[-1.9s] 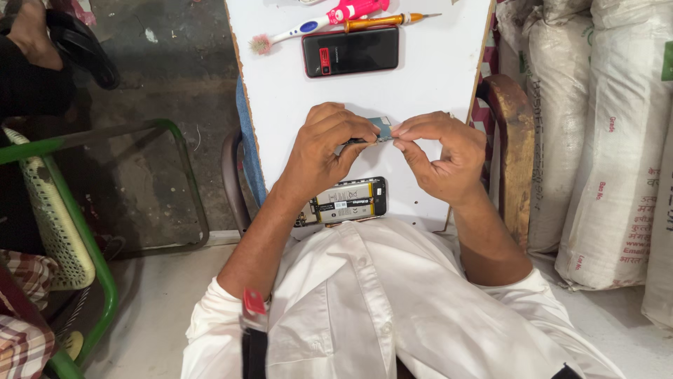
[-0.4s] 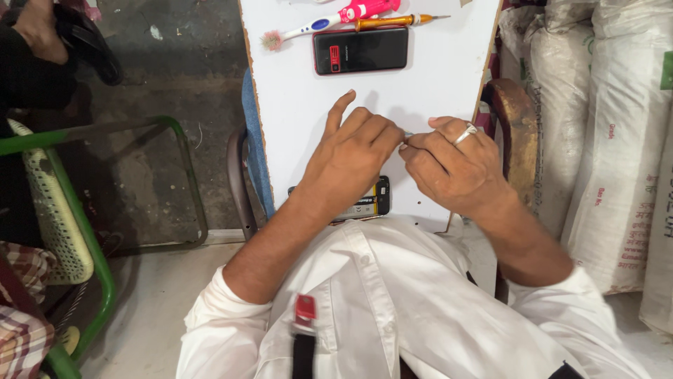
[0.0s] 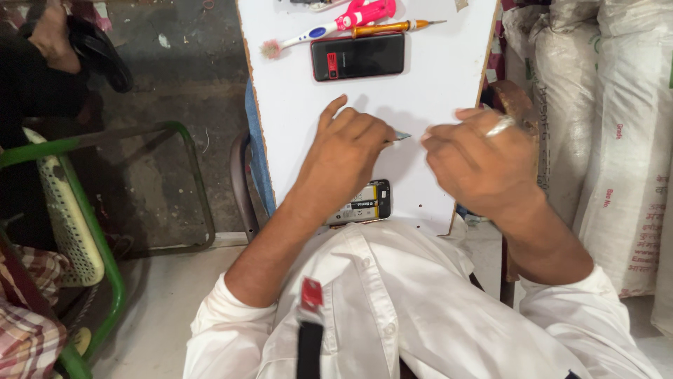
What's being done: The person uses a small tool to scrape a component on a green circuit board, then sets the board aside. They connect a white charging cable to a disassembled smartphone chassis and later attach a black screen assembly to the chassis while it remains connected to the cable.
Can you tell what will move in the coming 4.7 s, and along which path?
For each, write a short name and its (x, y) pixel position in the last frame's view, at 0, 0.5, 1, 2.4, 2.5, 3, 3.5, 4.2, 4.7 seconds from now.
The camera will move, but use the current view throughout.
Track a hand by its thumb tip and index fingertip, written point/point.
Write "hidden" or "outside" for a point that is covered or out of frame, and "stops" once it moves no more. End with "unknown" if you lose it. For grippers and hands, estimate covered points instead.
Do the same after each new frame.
green circuit board: (397, 136) (379, 135) (372, 131) stops
left hand: (377, 146)/(389, 139) (372, 151)/(370, 145) (371, 146)/(369, 138) stops
right hand: (430, 142)/(429, 142) (411, 120)/(409, 100) (392, 126)/(394, 109) (392, 135)/(399, 128) (390, 136)/(398, 129) (388, 138)/(395, 141) (391, 137)/(403, 138) (398, 135)/(413, 129) (390, 139)/(400, 139)

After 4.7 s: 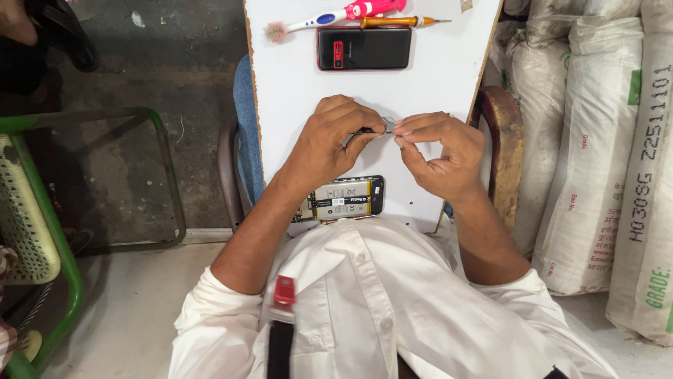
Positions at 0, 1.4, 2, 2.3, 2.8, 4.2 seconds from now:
left hand: (379, 138)/(379, 130) (386, 142)/(379, 130) (388, 142)/(380, 133) (393, 143)/(391, 138) (389, 147)/(398, 140) (378, 133)/(378, 124)
right hand: (399, 136)/(410, 137) (395, 136)/(398, 142) (398, 139)/(400, 142) (410, 149)/(412, 151) (413, 154)/(417, 158) (395, 127)/(397, 117)

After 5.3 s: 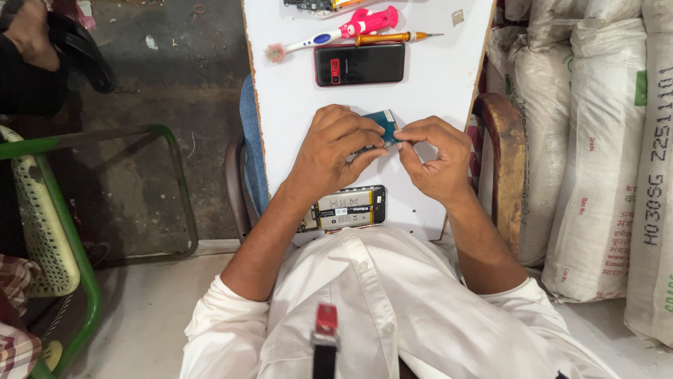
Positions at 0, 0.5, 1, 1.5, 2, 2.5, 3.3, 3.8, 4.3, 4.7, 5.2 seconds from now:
small thin scraping blade: hidden (402, 138) (415, 133) (413, 134) (417, 135) (408, 137) (388, 149) stops
left hand: (384, 156)/(376, 145) (380, 158)/(376, 138) (383, 157)/(384, 114) (377, 154)/(392, 126) (381, 154)/(382, 112) (382, 155)/(385, 108) (381, 152)/(390, 109) stops
right hand: (400, 141)/(399, 134) (414, 143)/(406, 140) (422, 130)/(423, 129) (425, 137)/(419, 130) (423, 140)/(423, 137) (412, 141)/(415, 137) (392, 148)/(396, 150) stops

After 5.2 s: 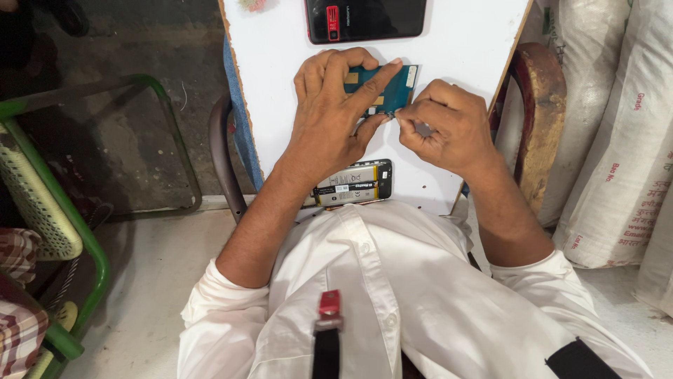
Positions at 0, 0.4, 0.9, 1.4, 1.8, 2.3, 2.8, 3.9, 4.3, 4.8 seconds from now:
small thin scraping blade: (393, 116) (393, 117) (394, 116) (396, 117) (394, 117) (397, 116) (395, 116) (409, 110) (410, 106) (413, 99)
left hand: (388, 121)/(400, 66) (388, 122)/(399, 67) (389, 121)/(400, 68) (387, 121)/(402, 70) (388, 120)/(400, 72) (390, 119)/(400, 69) (388, 121)/(402, 74) (385, 123)/(395, 64) (391, 120)/(391, 59) (398, 122)/(375, 62)
right hand: (402, 117)/(404, 117) (397, 121)/(404, 123) (402, 114)/(408, 119) (405, 118)/(405, 116) (404, 118)/(407, 120) (404, 116)/(408, 118) (408, 120)/(404, 117) (417, 110)/(420, 109) (418, 108)/(419, 107) (418, 106)/(422, 100)

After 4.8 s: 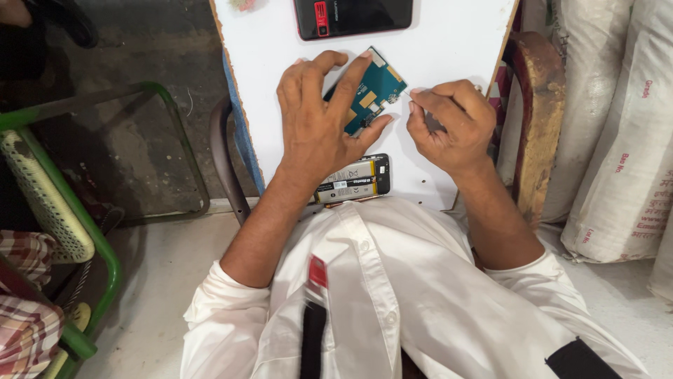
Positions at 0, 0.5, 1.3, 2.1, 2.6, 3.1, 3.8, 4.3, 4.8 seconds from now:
small thin scraping blade: (407, 95) (399, 102) (395, 107) (397, 104) (397, 106) (395, 106) (407, 88) (407, 83) (398, 105)
left hand: (393, 118)/(366, 59) (392, 108)/(372, 50) (393, 107)/(374, 51) (394, 107)/(374, 48) (394, 109)/(373, 50) (392, 109)/(374, 50) (394, 110)/(379, 59) (393, 121)/(367, 56) (371, 112)/(378, 53)
right hand: (413, 102)/(416, 95) (405, 108)/(407, 103) (405, 110)/(406, 109) (405, 107)/(407, 106) (405, 111)/(407, 109) (403, 112)/(404, 109) (413, 91)/(414, 87) (420, 88)/(414, 81) (407, 107)/(407, 103)

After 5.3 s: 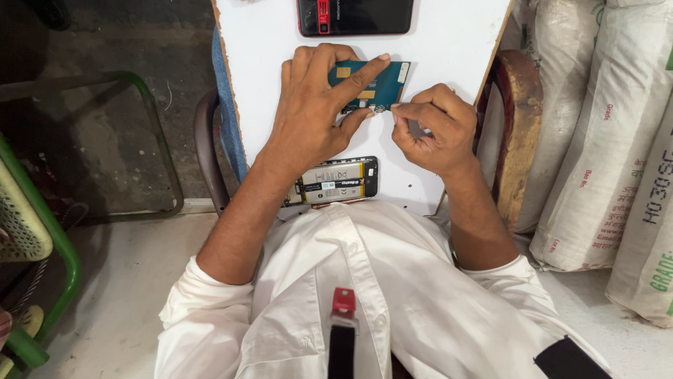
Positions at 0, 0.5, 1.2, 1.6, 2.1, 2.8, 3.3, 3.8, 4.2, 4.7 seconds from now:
green circuit board: (367, 86) (368, 88) (370, 87) (369, 87) (369, 86) (370, 80) (368, 67) (368, 67) (368, 67) (376, 78)
small thin scraping blade: (388, 109) (386, 109) (391, 109) (387, 109) (386, 111) (394, 105) (389, 106) (389, 101) (395, 101) (381, 122)
open smartphone chassis with battery: (329, 181) (329, 181) (329, 181) (329, 181) (329, 181) (329, 181) (329, 181) (326, 171) (324, 171) (311, 126)
left hand: (372, 116)/(388, 60) (374, 116)/(390, 62) (376, 118)/(389, 56) (376, 117)/(390, 59) (377, 116)/(389, 56) (373, 116)/(385, 60) (278, 124)/(260, 93) (298, 173)/(235, 128) (296, 171)/(251, 131) (285, 139)/(285, 104)
right hand: (397, 112)/(398, 110) (394, 109)/(396, 110) (398, 108)/(403, 112) (393, 111)/(398, 113) (392, 114)/(396, 114) (402, 109)/(403, 105) (397, 108)/(399, 106) (395, 99)/(395, 98) (404, 100)/(401, 98) (393, 117)/(394, 125)

